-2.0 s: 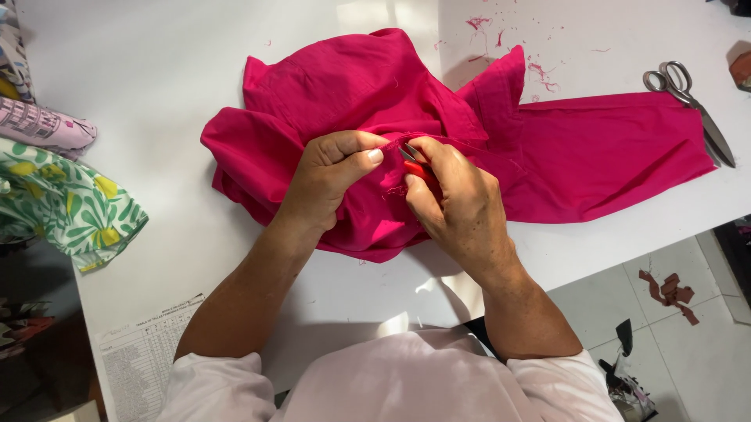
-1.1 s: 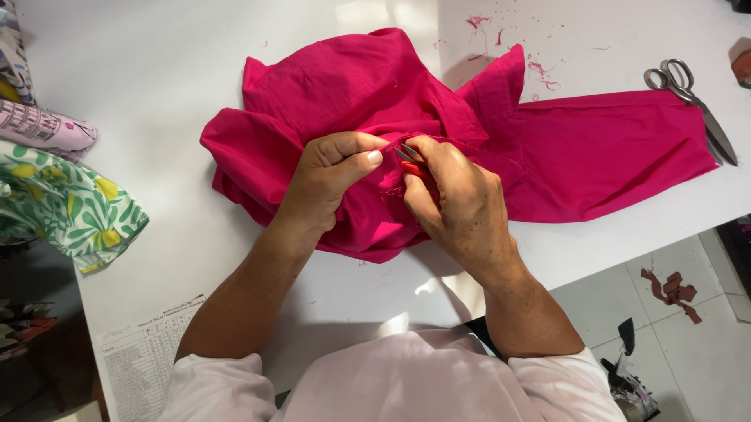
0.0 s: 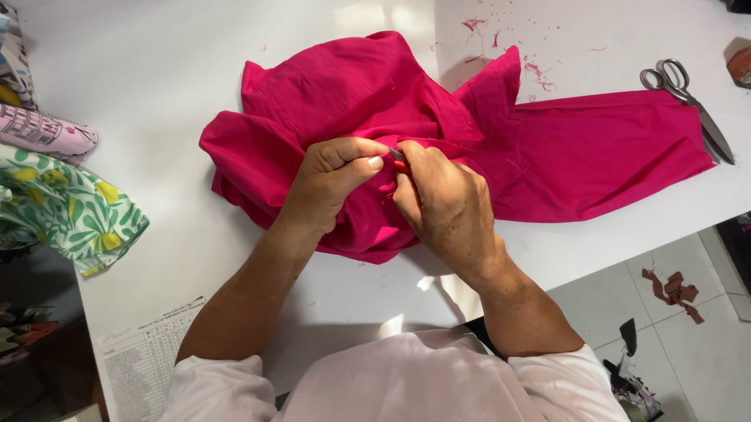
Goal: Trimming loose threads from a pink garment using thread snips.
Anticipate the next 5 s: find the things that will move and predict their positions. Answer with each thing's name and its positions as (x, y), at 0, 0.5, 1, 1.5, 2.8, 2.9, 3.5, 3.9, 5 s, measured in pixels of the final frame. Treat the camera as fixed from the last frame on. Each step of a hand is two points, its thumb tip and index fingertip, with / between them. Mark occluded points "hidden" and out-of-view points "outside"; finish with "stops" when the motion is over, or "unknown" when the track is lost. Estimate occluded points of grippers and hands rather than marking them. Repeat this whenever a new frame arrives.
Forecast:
pink garment: (408, 123) (410, 122) (409, 122) (405, 123) (408, 129) (400, 131) (393, 136) (391, 133) (398, 130)
red thread snips: (401, 163) (410, 165) (408, 162) (425, 151) (467, 152) (437, 144) (419, 95) (413, 90) (399, 174)
left hand: (379, 160)/(389, 153) (376, 160)/(386, 146) (379, 157)/(387, 145) (378, 158)/(384, 155) (380, 163)/(374, 168) (379, 164)/(369, 173) (379, 162)/(371, 171) (377, 160)/(366, 172) (379, 164)/(382, 161)
right hand: (408, 174)/(402, 150) (410, 176)/(407, 147) (409, 176)/(405, 147) (420, 166)/(421, 138) (434, 147)/(434, 133) (405, 159)/(403, 138) (415, 116)/(407, 128) (404, 115)/(404, 93) (406, 183)/(398, 162)

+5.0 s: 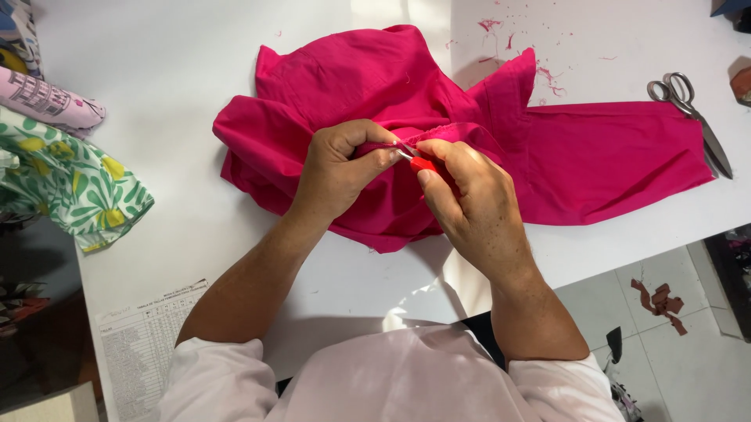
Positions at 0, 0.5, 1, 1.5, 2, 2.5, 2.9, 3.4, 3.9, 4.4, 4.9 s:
red thread snips: (419, 163) (417, 155) (453, 155) (458, 105) (474, 139) (431, 147) (428, 146) (423, 151) (426, 137) (430, 155) (416, 169)
left hand: (398, 153)/(401, 150) (403, 157)/(404, 147) (398, 155)/(404, 148) (398, 150)/(396, 157) (395, 149)/(396, 149) (395, 151)/(400, 153) (396, 152)/(401, 154) (396, 153)/(387, 167) (399, 154)/(403, 157) (394, 157)/(399, 155) (396, 150)/(400, 148)
right hand: (426, 172)/(418, 151) (420, 167)/(414, 148) (422, 159)/(422, 124) (431, 102)/(435, 107) (455, 143)/(461, 133) (427, 157)/(423, 148) (424, 155)/(415, 144) (414, 169)/(403, 133) (439, 146)/(426, 113) (416, 152)/(409, 144) (411, 154)/(403, 140)

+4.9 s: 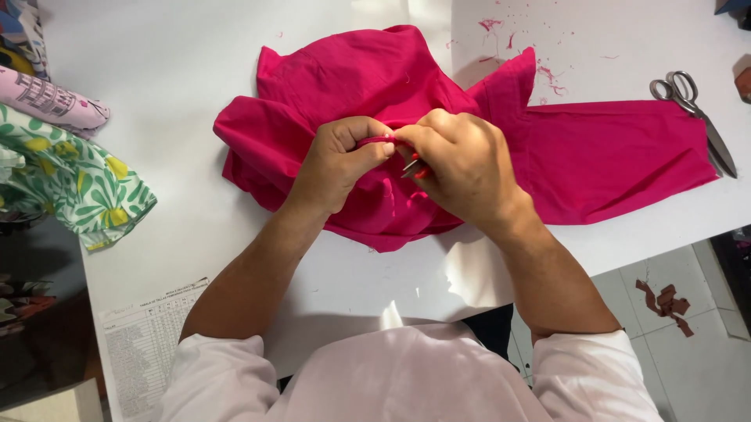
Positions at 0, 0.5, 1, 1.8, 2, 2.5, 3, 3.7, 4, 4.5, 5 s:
pink garment: (418, 116) (420, 115) (415, 118) (427, 120) (428, 122) (430, 143) (427, 143) (435, 141) (439, 137) (434, 139) (430, 148)
red thread snips: (415, 166) (425, 168) (435, 161) (483, 132) (459, 174) (454, 213) (448, 212) (501, 174) (515, 146) (504, 145) (507, 210)
left hand: (396, 148)/(400, 146) (394, 148)/(397, 144) (389, 152)/(392, 152) (386, 136)/(388, 138) (382, 119)/(383, 123) (363, 148)/(370, 174) (338, 150)/(351, 168) (362, 174)/(366, 187) (385, 215)/(379, 217) (409, 246)/(417, 219) (398, 177)/(398, 181)
right hand: (410, 151)/(402, 138) (409, 142)/(413, 135) (431, 141)/(429, 144) (469, 138)/(457, 124) (475, 138)/(468, 142) (473, 180)/(457, 185) (457, 184)/(444, 178) (511, 150)/(500, 152) (485, 130)/(496, 137) (491, 139)/(494, 140) (456, 196)/(444, 172)

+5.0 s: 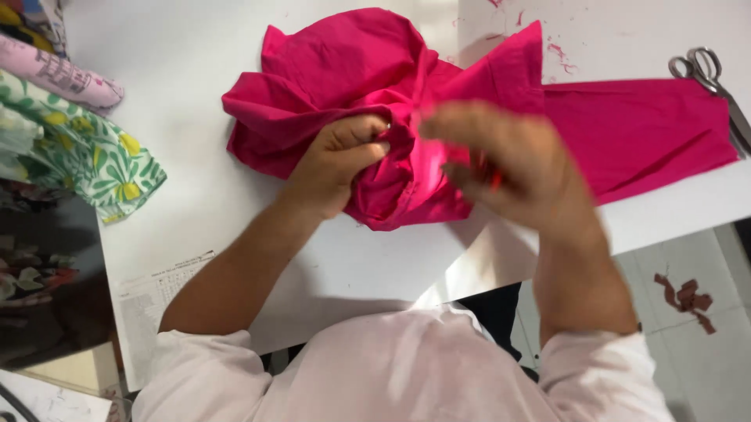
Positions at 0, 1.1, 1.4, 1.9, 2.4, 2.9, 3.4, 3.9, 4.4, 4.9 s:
pink garment: (420, 117) (430, 122) (428, 111) (421, 107) (427, 101) stops
red thread snips: (489, 173) (478, 115) (486, 103) (478, 83) (452, 129) (440, 133) (422, 135) (416, 133) stops
left hand: (389, 147)/(388, 151) (374, 141)/(367, 137) (372, 138)/(368, 131) (378, 129)/(379, 114) (379, 122)/(379, 118) (380, 121)/(383, 124) (385, 125)/(389, 121) (389, 122)/(394, 126) stops
right hand: (441, 162)/(425, 134) (443, 118)/(446, 121) (453, 102)/(458, 109) (444, 74)/(448, 84) (434, 137)/(438, 114) (423, 144)/(427, 117) (410, 144)/(407, 125) stops

